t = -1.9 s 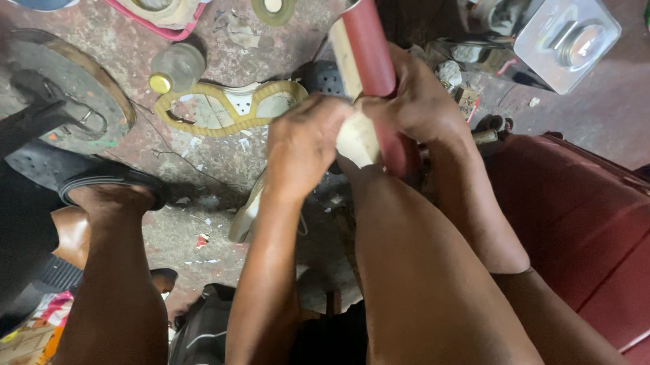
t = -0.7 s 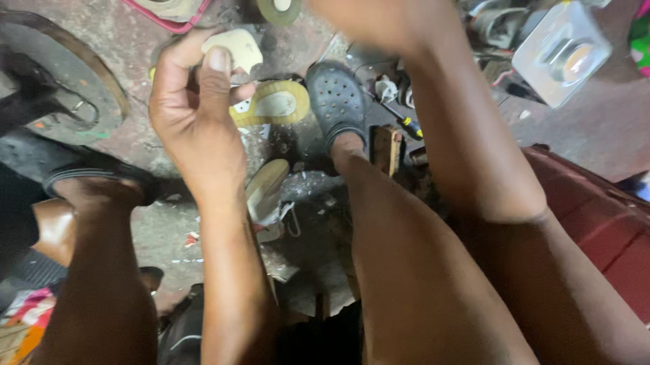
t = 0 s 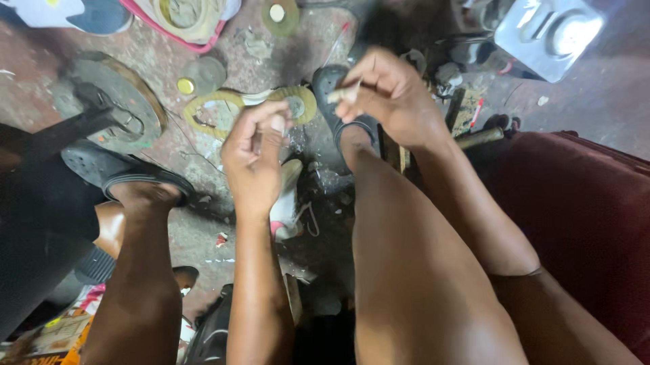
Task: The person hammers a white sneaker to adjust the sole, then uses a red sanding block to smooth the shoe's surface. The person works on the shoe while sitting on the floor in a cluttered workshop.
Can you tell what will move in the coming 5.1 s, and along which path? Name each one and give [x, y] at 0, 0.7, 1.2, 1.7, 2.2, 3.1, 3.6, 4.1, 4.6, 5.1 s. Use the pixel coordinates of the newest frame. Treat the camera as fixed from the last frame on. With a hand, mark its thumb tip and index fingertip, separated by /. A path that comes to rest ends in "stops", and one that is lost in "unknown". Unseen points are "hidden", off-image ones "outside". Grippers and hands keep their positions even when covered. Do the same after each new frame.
white sneaker: [286, 200] [286, 200] [284, 190] [299, 235] outside outside outside outside outside outside
small red and cream sandpaper piece: [345, 94] [349, 134] [415, 123] outside outside outside outside outside outside outside
left hand: [282, 110]/[285, 97] [344, 155]/[322, 125] [298, 179]/[280, 160] [270, 263]/[247, 228] outside outside outside outside outside outside
right hand: [348, 90]/[346, 85] [357, 120]/[357, 125] [418, 119]/[422, 112] outside outside outside outside outside outside outside

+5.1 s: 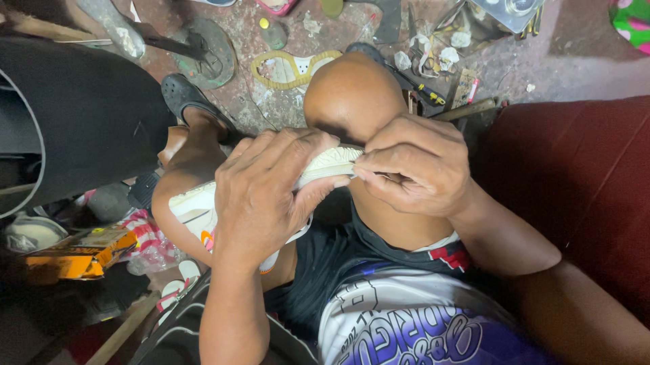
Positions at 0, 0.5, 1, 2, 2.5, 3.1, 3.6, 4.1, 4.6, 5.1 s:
small red and cream sandpaper piece: [374, 170] [398, 137] [383, 158] [372, 163] [378, 165] [370, 167] [382, 166] [379, 169] [369, 169] [380, 170]
right hand: [355, 167]/[368, 161] [401, 155]/[389, 127] [381, 171]/[378, 154] [361, 163]/[363, 152] [364, 162]/[366, 153] [358, 167]/[360, 157] [369, 164]/[371, 156] [361, 164]/[365, 156] [362, 166]/[364, 160] [363, 167]/[369, 159]

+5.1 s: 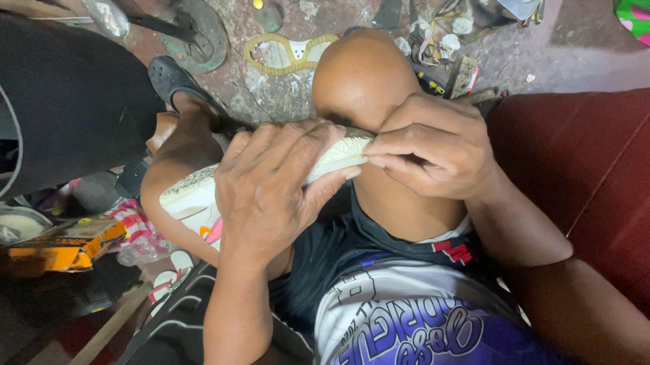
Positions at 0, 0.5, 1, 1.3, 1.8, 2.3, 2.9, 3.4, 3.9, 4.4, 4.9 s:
small red and cream sandpaper piece: [384, 156] [380, 157] [377, 158] [379, 157] [384, 154] [376, 159] [403, 150] [391, 158] [381, 165] [369, 169] [367, 166]
left hand: [360, 171]/[330, 131] [358, 172]/[330, 130] [360, 173]/[332, 130] [359, 174]/[331, 130] [359, 173]/[329, 130] [357, 173]/[329, 131] [357, 172]/[329, 133] [357, 175]/[332, 133] [354, 179]/[326, 138] [354, 178]/[321, 141] [353, 180]/[320, 140]
right hand: [365, 152]/[373, 144] [364, 154]/[369, 146] [357, 152]/[365, 146] [362, 154]/[367, 146] [371, 151]/[375, 146] [361, 155]/[366, 147] [386, 150]/[393, 141] [370, 159]/[382, 147] [365, 163]/[372, 153] [356, 170]/[358, 158] [357, 166]/[361, 154]

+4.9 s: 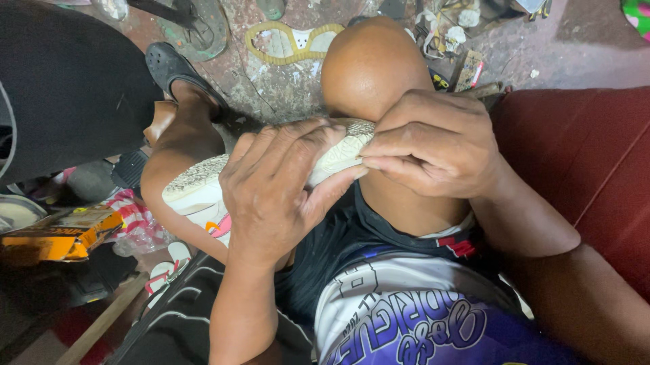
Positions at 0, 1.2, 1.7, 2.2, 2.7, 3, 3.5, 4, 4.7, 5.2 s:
white sneaker: [268, 170] [251, 187] [254, 187] [255, 184] [268, 182] [274, 179] [325, 162] [316, 166] [306, 170] [320, 169]
small red and cream sandpaper piece: [380, 157] [359, 167] [363, 166] [359, 165] [393, 149] [407, 142] [407, 145] [388, 149] [393, 146] [400, 132]
left hand: [366, 171]/[334, 129] [348, 177]/[323, 139] [349, 175]/[325, 139] [350, 174]/[326, 137] [346, 172]/[321, 136] [361, 178]/[341, 128] [354, 172]/[333, 130] [350, 167]/[329, 128] [354, 165]/[335, 124] [343, 158]/[322, 120]
right hand: [368, 157]/[374, 144] [347, 166]/[349, 156] [349, 164]/[354, 154] [359, 166]/[360, 157] [384, 151]/[392, 143] [392, 146]/[400, 139] [392, 144]/[404, 134] [370, 146]/[379, 136] [372, 145]/[381, 135] [382, 134]/[394, 122]

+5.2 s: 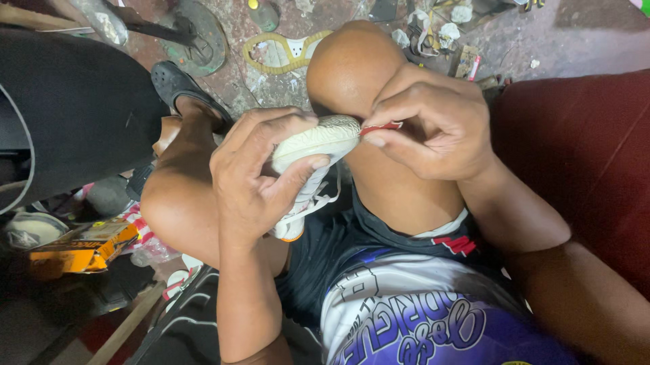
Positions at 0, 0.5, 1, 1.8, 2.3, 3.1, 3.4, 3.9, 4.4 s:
white sneaker: [307, 167] [305, 170] [306, 166] [302, 189] [293, 173] stops
small red and cream sandpaper piece: [381, 128] [368, 137] [407, 93] [387, 121] [389, 142] [407, 116] [398, 130] [389, 132] [387, 131]
left hand: [329, 156]/[305, 121] [328, 156]/[301, 122] [340, 171]/[316, 136] [290, 178]/[273, 141] [316, 178]/[289, 143] [342, 161]/[322, 122] [339, 161]/[319, 120] stops
right hand: [365, 131]/[374, 118] [350, 137]/[356, 128] [399, 99]/[404, 88] [385, 108]/[371, 107] [348, 163]/[340, 132] [372, 119]/[371, 121] [346, 140]/[362, 124] [338, 142]/[365, 127] [339, 139]/[362, 127]

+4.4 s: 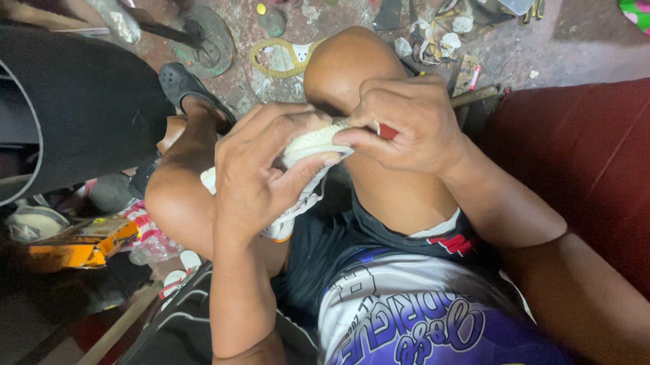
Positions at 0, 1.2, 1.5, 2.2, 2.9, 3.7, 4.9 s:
white sneaker: [290, 168] [289, 170] [292, 171] [290, 171] [288, 172] [293, 170] [277, 175]
small red and cream sandpaper piece: [386, 131] [385, 136] [414, 93] [391, 141] [387, 135] [407, 135] [402, 133]
left hand: [338, 160]/[317, 121] [338, 162]/[316, 126] [337, 164]/[316, 127] [337, 163]/[315, 127] [333, 163]/[315, 127] [335, 165]/[315, 127] [334, 171]/[306, 132]
right hand: [339, 139]/[362, 127] [336, 146]/[357, 129] [381, 82]/[382, 97] [336, 147]/[353, 133] [334, 148]/[351, 133] [362, 152]/[357, 128] [343, 154]/[350, 130]

